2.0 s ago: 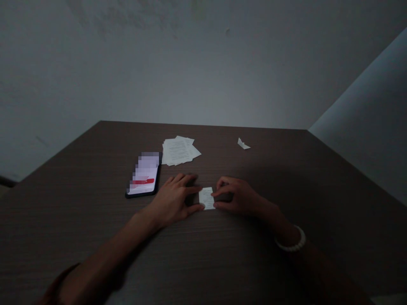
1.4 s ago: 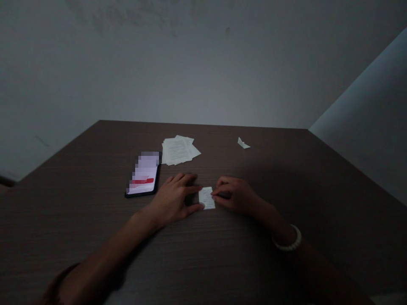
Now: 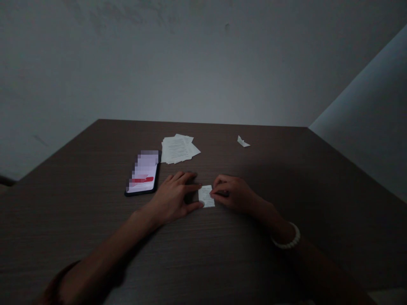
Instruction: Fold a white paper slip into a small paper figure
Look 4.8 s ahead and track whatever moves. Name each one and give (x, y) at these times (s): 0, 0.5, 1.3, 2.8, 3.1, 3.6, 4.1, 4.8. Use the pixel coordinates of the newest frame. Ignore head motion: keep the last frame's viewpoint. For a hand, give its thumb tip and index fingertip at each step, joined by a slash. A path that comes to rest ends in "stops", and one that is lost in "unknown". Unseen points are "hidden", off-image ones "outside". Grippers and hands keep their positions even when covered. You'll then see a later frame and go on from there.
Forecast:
left hand: (202, 206)/(203, 188) (202, 206)/(203, 188) (203, 206)/(203, 188) (202, 205)/(205, 191) (201, 204)/(205, 190) (203, 205)/(206, 199) stops
right hand: (213, 196)/(210, 196) (214, 200)/(212, 197) (216, 201)/(212, 197) (214, 187)/(210, 186) (212, 190)/(210, 188) (211, 187)/(210, 186) (213, 201)/(208, 188) (213, 191)/(210, 189)

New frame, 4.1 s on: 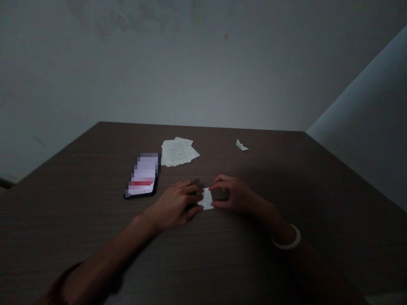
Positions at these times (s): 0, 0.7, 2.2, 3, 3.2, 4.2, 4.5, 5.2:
small folded white paper slip: (206, 199) (208, 202) (211, 204) (212, 205) (213, 205) (210, 205) stops
left hand: (202, 208)/(206, 202) (200, 203)/(207, 205) (204, 208)/(203, 204) (202, 209)/(212, 199) (202, 209)/(211, 199) (206, 213)/(198, 208) (206, 212)/(209, 201) (205, 217)/(209, 200)
right hand: (214, 204)/(208, 191) (213, 195)/(211, 193) (215, 193)/(213, 190) (218, 192)/(215, 190) (216, 192)/(215, 190) (215, 192)/(214, 190) (214, 193)/(214, 192) (218, 209)/(214, 195)

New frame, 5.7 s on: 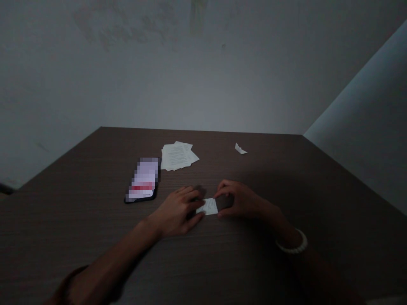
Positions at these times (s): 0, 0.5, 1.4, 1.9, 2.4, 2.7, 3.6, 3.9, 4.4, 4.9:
small folded white paper slip: (208, 207) (207, 206) (205, 199) (207, 196) (208, 196) (208, 198) stops
left hand: (203, 215)/(207, 206) (202, 203)/(201, 207) (202, 200)/(203, 185) (200, 208)/(205, 209) (195, 210)/(202, 212) (193, 211)/(202, 213) (192, 209)/(199, 210) stops
right hand: (219, 218)/(214, 200) (217, 212)/(215, 202) (214, 199)/(214, 198) (213, 193)/(218, 197) (214, 200)/(208, 193) (215, 204)/(207, 191) stops

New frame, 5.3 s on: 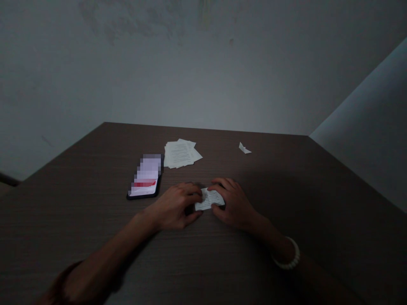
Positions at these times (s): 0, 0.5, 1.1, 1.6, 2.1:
left hand: (199, 214)/(203, 205) (198, 209)/(202, 208) (197, 209)/(202, 211) (196, 209)/(203, 210) (198, 204)/(203, 207)

